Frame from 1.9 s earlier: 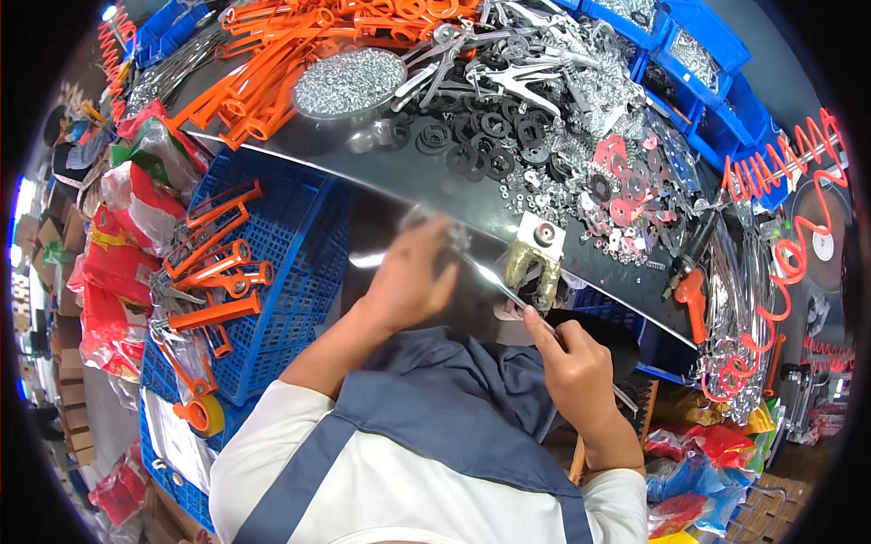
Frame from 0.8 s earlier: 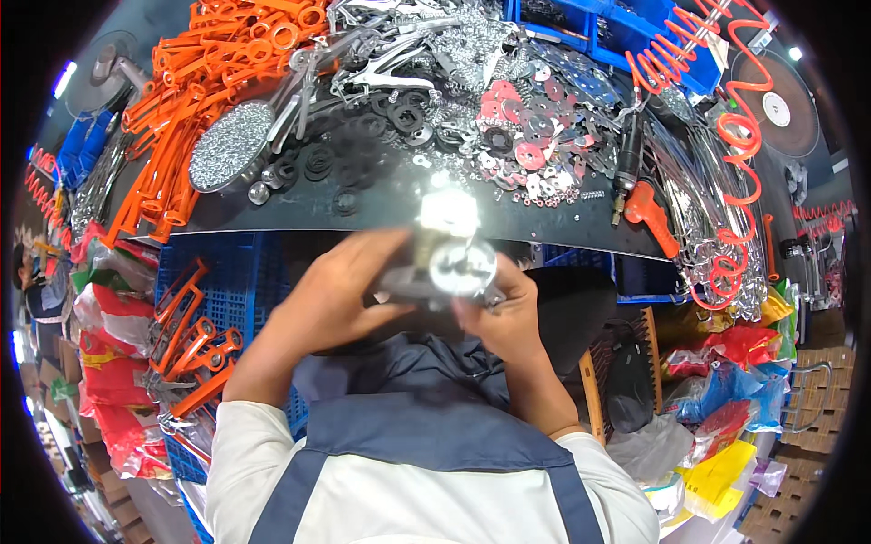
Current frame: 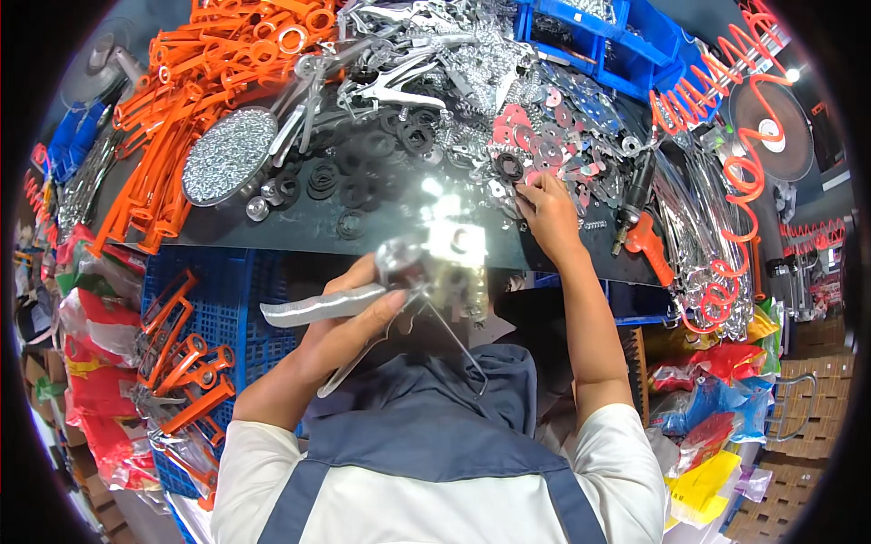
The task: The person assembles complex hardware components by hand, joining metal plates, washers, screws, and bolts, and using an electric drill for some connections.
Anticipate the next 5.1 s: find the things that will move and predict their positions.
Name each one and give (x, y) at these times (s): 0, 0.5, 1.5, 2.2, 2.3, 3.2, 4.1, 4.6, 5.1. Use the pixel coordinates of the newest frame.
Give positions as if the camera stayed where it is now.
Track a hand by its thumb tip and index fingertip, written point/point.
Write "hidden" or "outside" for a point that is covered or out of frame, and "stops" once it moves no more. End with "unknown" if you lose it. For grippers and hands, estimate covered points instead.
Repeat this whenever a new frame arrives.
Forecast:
silver caulking gun handle: (374, 292) (435, 316) (458, 334) (453, 346) (459, 352) (444, 351) (451, 363) (443, 350) (466, 347)
left hand: (406, 300)/(415, 260) (458, 320)/(455, 280) (472, 349)/(480, 328) (472, 350)/(476, 331) (475, 353)/(481, 330) (464, 343)/(473, 276) (469, 349)/(492, 312) (465, 317)/(469, 293) (472, 325)/(476, 286)
right hand: (521, 195)/(521, 184) (508, 310)/(501, 292) (489, 332)/(477, 300) (594, 224)/(591, 215) (597, 222)/(593, 210) (505, 284)/(498, 267) (514, 328)/(480, 316) (516, 288)/(515, 273) (364, 247)/(366, 227)

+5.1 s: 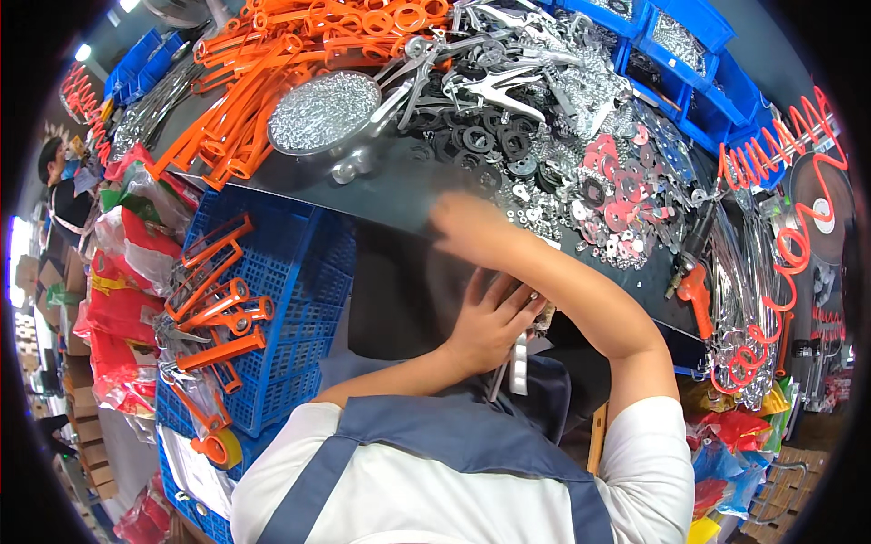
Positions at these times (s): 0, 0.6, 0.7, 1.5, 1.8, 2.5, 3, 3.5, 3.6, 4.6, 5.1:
silver caulking gun handle: (520, 351) (521, 330) (520, 332) (511, 326) (509, 328) (519, 334) stops
orange caulking gun frame: hidden hidden hidden hidden hidden hidden (242, 109) (495, 113) (616, 200) (527, 209) (524, 216)
black plastic ring: hidden (552, 293) (551, 293) (536, 286) (535, 289) (530, 291) (530, 291) (530, 291) (530, 291) hidden hidden
round metal plate: hidden hidden hidden hidden hidden hidden (637, 246) (595, 215) (654, 200) (555, 285) (547, 288)
left hand: (526, 332)/(541, 295) (507, 314)/(520, 298) (509, 314)/(518, 300) (505, 314)/(511, 295) (506, 314)/(511, 298) (498, 303)/(499, 276) (252, 106)/(239, 108) (445, 121)/(448, 117) (545, 218)/(557, 179) (512, 313)/(517, 274) (503, 324)/(518, 290)
right hand: (441, 233)/(446, 214) (538, 288)/(544, 300) (535, 288)/(544, 301) (534, 298)/(543, 301) (532, 297)/(540, 298) (602, 222)/(615, 211) (633, 249)/(637, 242) (609, 209)/(589, 179) (642, 193)/(619, 160) (540, 312)/(550, 308) (546, 327)/(542, 314)

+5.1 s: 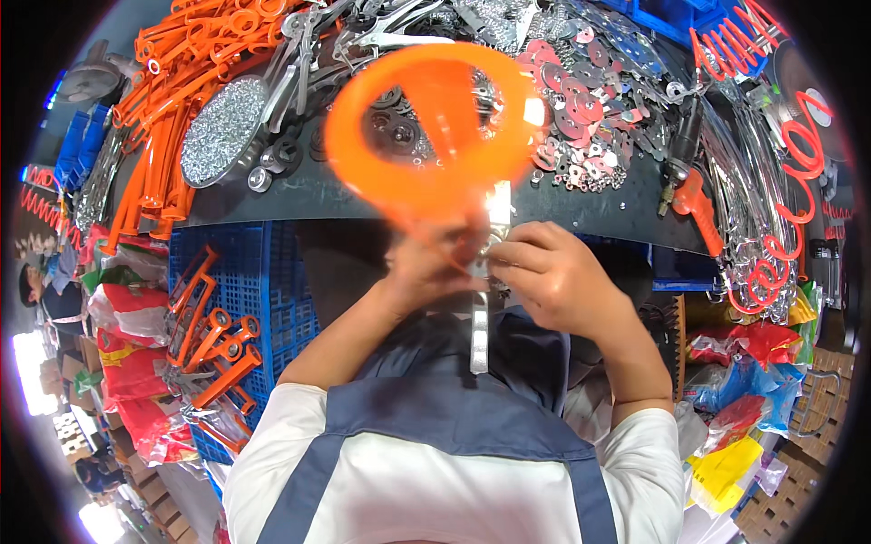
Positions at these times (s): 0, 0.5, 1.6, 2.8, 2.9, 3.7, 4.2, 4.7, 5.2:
silver caulking gun handle: (480, 313) (480, 313) (480, 313) (480, 313) (480, 313) (480, 313) (483, 318) (484, 364) (483, 350)
orange caulking gun frame: (442, 170) (453, 159) (414, 153) (408, 158) (408, 158) (408, 158) (430, 153) (505, 201) (523, 200)
round metal plate: (482, 256) (489, 270) (473, 261) (472, 271) (472, 271) (472, 271) (485, 259) stops
orange pistol-grip drill: (691, 199) (691, 199) (691, 199) (739, 266) (735, 289) (598, 380) (612, 278) (559, 250) (524, 236)
small silver screw: hidden hidden hidden (421, 292) (427, 291) (453, 306) (489, 247) hidden hidden
left hand: (475, 286)/(479, 246) (483, 271)/(474, 241) (212, 104)/(211, 100) (401, 287)/(411, 284) (406, 288)/(417, 284) (440, 297)/(450, 304) (488, 278)/(494, 265) (482, 284)/(485, 271) (474, 285)/(488, 270)
right hand: (513, 287)/(504, 275) (512, 268)/(500, 246) (518, 265)/(495, 242) (716, 285)/(718, 238) (713, 314)/(717, 254) (561, 408)/(555, 372) (587, 321)/(578, 259) (597, 298)/(573, 274) (553, 273)/(544, 258)

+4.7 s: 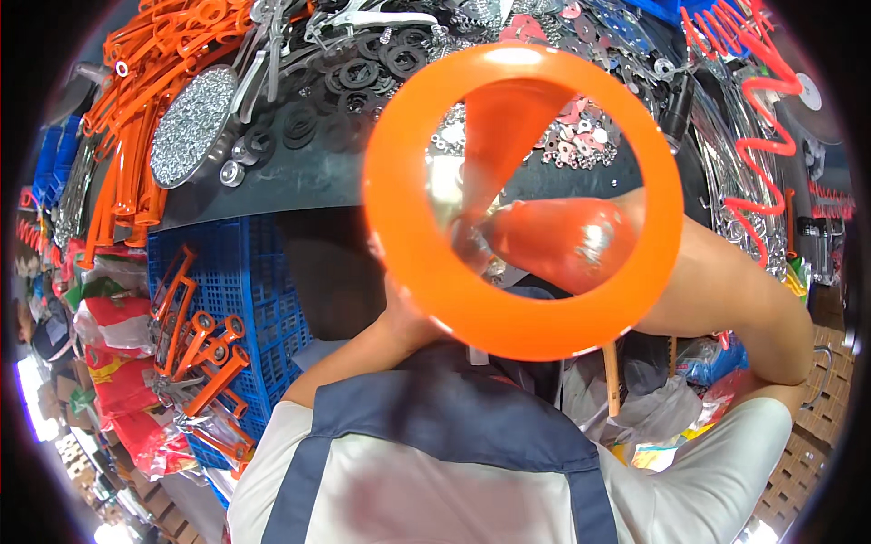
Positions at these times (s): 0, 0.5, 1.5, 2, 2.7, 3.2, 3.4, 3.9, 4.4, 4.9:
silver caulking gun handle: (478, 354) (476, 340) (466, 319) (466, 319) (466, 319) (466, 319) (466, 319) (481, 296) (482, 292) (469, 264)
orange caulking gun frame: (497, 184) (517, 183) (501, 130) (501, 130) (501, 130) (501, 130) (501, 130) (552, 143) (551, 123) (503, 103)
round metal plate: (476, 248) (478, 243) (482, 233) (482, 233) (482, 233) (482, 233) (482, 233) (497, 234) (493, 219) (489, 208)
orange pistol-grip drill: (565, 242) (526, 226) (594, 362) (581, 366) (572, 365) (570, 369) (566, 385) (598, 305) (536, 278) (696, 194)
left hand: (472, 270)/(475, 256) (463, 271)/(478, 256) (399, 281)/(414, 279) (408, 282)/(413, 272) (420, 291)/(420, 294) (426, 296)/(426, 294) (423, 281)/(432, 289) (468, 277)/(439, 229) (501, 255)/(475, 206) (166, 120)/(159, 108)
right hand: (602, 289)/(575, 263) (553, 263)/(542, 245) (559, 376)/(546, 340) (546, 379)/(537, 336) (539, 378)/(532, 340) (539, 379)/(533, 338) (540, 388)/(526, 354) (586, 336)/(575, 280) (579, 308)/(556, 258) (701, 213)/(700, 191)

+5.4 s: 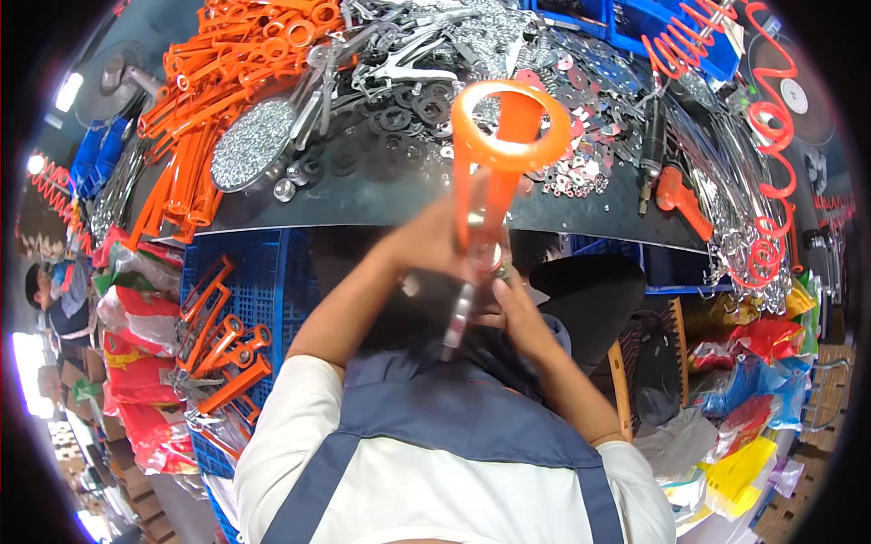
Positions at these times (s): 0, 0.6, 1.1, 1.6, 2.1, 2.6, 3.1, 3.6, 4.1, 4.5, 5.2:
silver caulking gun handle: (465, 302) (437, 306) (428, 317) (442, 305) (445, 304) (457, 298) (463, 292) (464, 291) (462, 290) (465, 290) (455, 301)
orange caulking gun frame: (493, 177) (387, 195) (308, 199) (402, 166) (497, 163) (484, 176) (453, 184) (479, 163) (494, 140) (498, 149) (505, 146)
black pneumatic screwdriver: (653, 136) (653, 136) (653, 136) (653, 136) (653, 136) (667, 133) (681, 132) (673, 122) (723, 109) outside hidden
left hand: (494, 284)/(515, 192) (476, 271)/(477, 241) (272, 248)/(370, 185) (435, 236)/(462, 209) (496, 236)/(502, 222) (495, 237)/(501, 227) (488, 238)/(490, 193) (488, 228)/(498, 205) (502, 217)/(499, 198) (506, 218)/(504, 205) (497, 218)/(505, 211)
right hand: (499, 276)/(489, 263) (474, 297)/(494, 265) (495, 298)/(469, 327) (474, 209)/(495, 195) (545, 159)/(549, 132) (651, 143)/(688, 150) (653, 125)/(665, 127) (643, 119)/(655, 118) (688, 85)/(700, 82) outside unknown

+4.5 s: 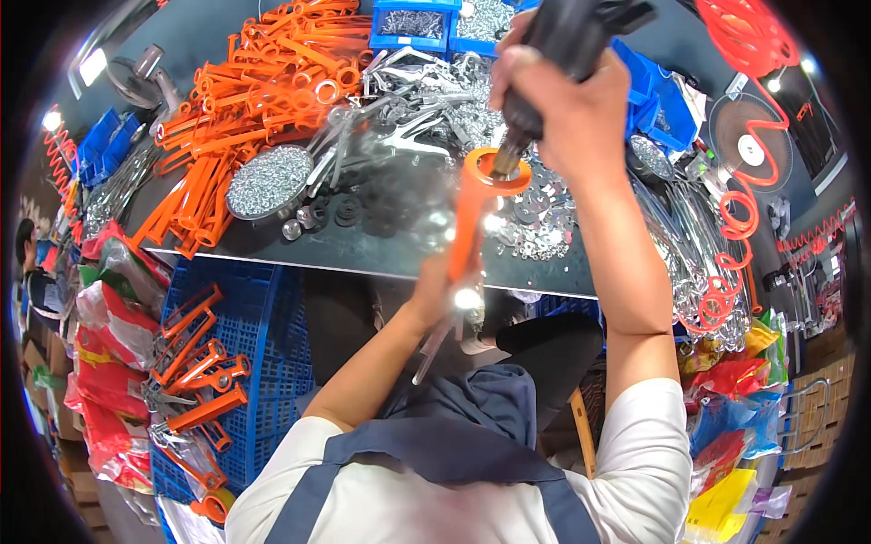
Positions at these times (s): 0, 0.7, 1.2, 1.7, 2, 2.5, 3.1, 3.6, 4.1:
silver caulking gun handle: (441, 330) (432, 331) (427, 345) (357, 333) (175, 377) (158, 431) (158, 409) stops
orange caulking gun frame: (474, 218) (478, 214) (449, 209) (303, 239) (228, 356) (208, 428) (210, 408) stops
black pneumatic screwdriver: (558, 54) (641, 62) (615, 208) (602, 207) stops
silver caulking gun handle: (411, 140) (411, 140) (411, 140) (411, 140) (411, 140) (405, 138) (412, 179) (354, 295) (424, 302)
left hand: (477, 274)/(476, 263) (470, 272)/(477, 267) (449, 269)/(466, 266) (290, 262)/(357, 235) (214, 391)/(198, 351) (169, 456)/(164, 437) (327, 321)/(308, 279) (382, 292)/(359, 251) (429, 306)/(420, 276)
right hand: (507, 52)/(514, 39) (621, 26)/(615, 20) (585, 220)/(616, 205) (429, 303)/(407, 283) (447, 365)/(430, 343) (455, 166)/(453, 155) (435, 214)/(428, 192) (496, 283)/(504, 271) (450, 305)/(453, 294)

